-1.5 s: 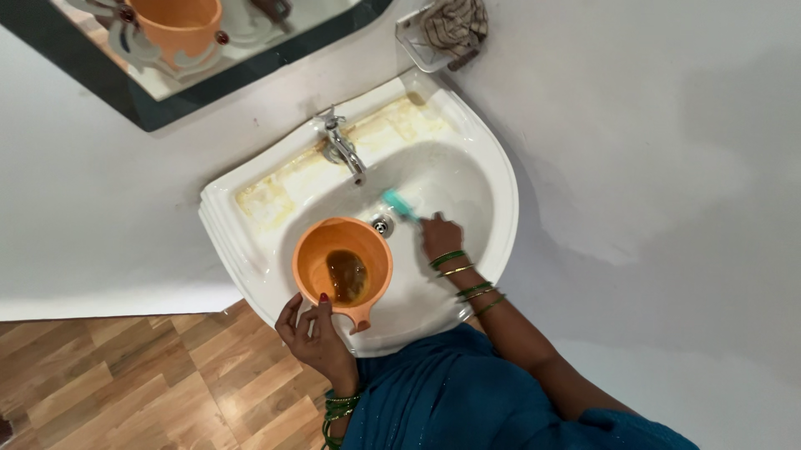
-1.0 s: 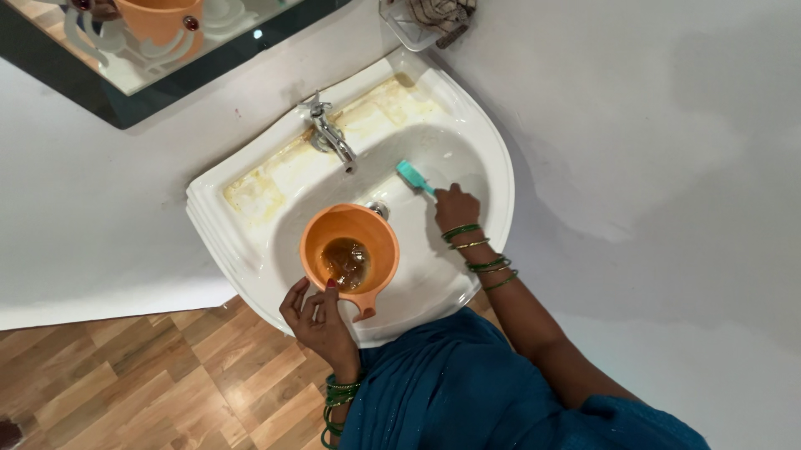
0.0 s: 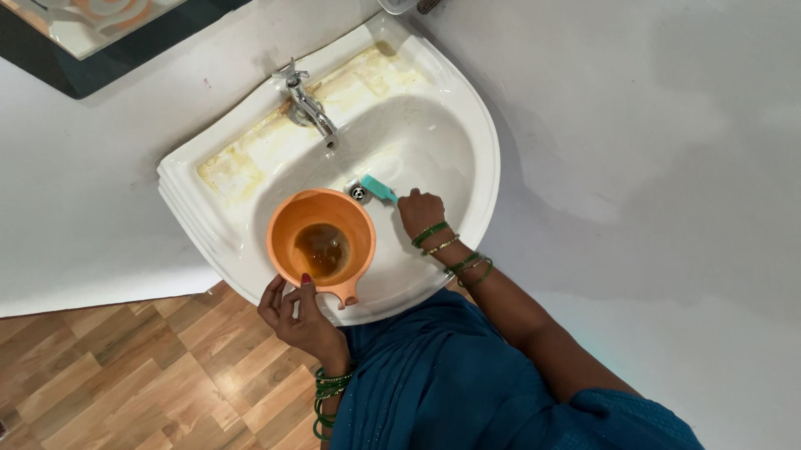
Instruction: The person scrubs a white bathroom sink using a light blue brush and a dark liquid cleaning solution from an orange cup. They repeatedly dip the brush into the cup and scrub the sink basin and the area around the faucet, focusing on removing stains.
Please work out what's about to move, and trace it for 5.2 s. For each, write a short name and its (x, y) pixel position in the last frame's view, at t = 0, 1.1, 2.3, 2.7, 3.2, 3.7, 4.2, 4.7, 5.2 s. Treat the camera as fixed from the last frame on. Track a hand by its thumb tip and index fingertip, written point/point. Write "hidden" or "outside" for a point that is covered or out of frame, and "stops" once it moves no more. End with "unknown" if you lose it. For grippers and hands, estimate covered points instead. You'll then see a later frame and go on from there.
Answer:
orange plastic cup: (320, 241) (346, 244) (379, 249) (377, 249) (381, 250) (383, 248) (377, 251) stops
light blue scrub brush: (388, 195) (418, 172) (399, 169) (435, 130) (413, 165) (418, 156) (435, 140) (380, 179) (408, 156)
left hand: (307, 279)/(312, 284) (328, 277)/(333, 287) (361, 277)/(334, 270) (357, 278)/(333, 269) (359, 275)/(343, 268) (363, 273)/(340, 262) (358, 277)/(334, 268) (354, 276)/(331, 270) (362, 278)/(363, 287)
right hand: (411, 213)/(411, 211) (435, 185)/(436, 184) (429, 180)/(418, 173) (471, 155)/(461, 143) (436, 176)/(434, 177) (445, 165)/(442, 163) (465, 162)/(456, 153) (410, 178)/(404, 178) (435, 157)/(426, 155)

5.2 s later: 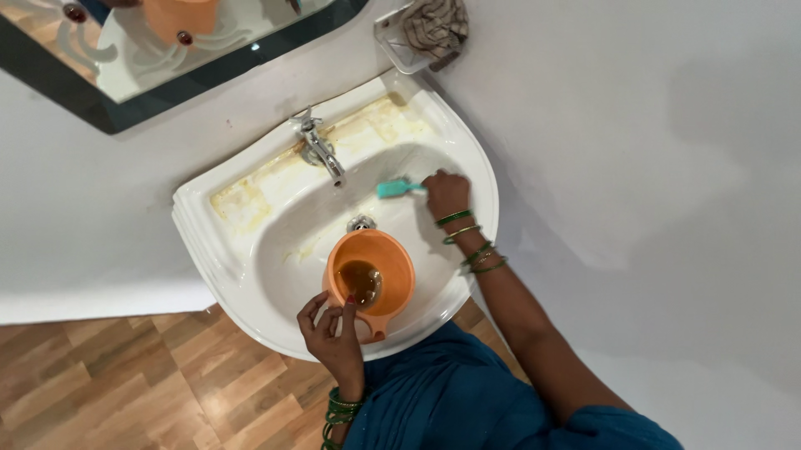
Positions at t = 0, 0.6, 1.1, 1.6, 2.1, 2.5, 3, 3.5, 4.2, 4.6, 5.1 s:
orange plastic cup: (369, 275) (338, 297) (283, 345) (290, 347) (277, 351) (267, 342) (280, 324) (281, 321) (270, 317) (266, 316) (284, 318)
light blue scrub brush: (408, 188) (347, 247) (342, 269) (326, 291) (311, 286) (311, 276) (323, 245) (305, 244) (351, 251) (345, 278) (374, 234)
left hand: (352, 303)/(353, 311) (325, 339)/(327, 343) (298, 393)/(305, 396) (303, 393)/(310, 393) (288, 398)/(295, 399) (267, 386)/(274, 388) (270, 370)/(277, 373) (263, 365)/(265, 365) (260, 361)/(268, 367) (258, 362)/(263, 364) (276, 350)/(280, 361)
right hand: (433, 190)/(426, 188) (373, 251)/(366, 240) (366, 285)/(357, 271) (361, 309)/(342, 294) (344, 308)/(326, 287) (343, 302)/(330, 279) (332, 267)/(334, 258) (323, 268)/(322, 252) (369, 263)/(373, 263) (362, 289)/(352, 274) (400, 249)/(393, 237)

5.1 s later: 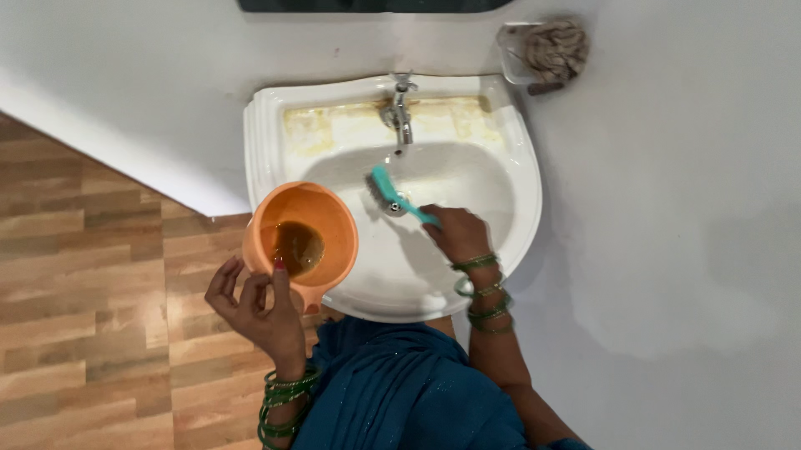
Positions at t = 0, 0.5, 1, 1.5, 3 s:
orange plastic cup: (302, 240) (318, 248) (336, 247) (319, 229) (255, 239)
light blue scrub brush: (404, 204) (361, 254) (356, 240) (353, 222) (343, 253)
left hand: (283, 266)/(282, 278) (299, 267)/(294, 280) (317, 260)/(308, 271) (301, 250)/(299, 267) (238, 282)/(251, 295)
right hand: (423, 227)/(421, 214) (410, 272)/(391, 249) (401, 243)/(384, 230) (406, 236)/(388, 218) (373, 266)/(360, 253)

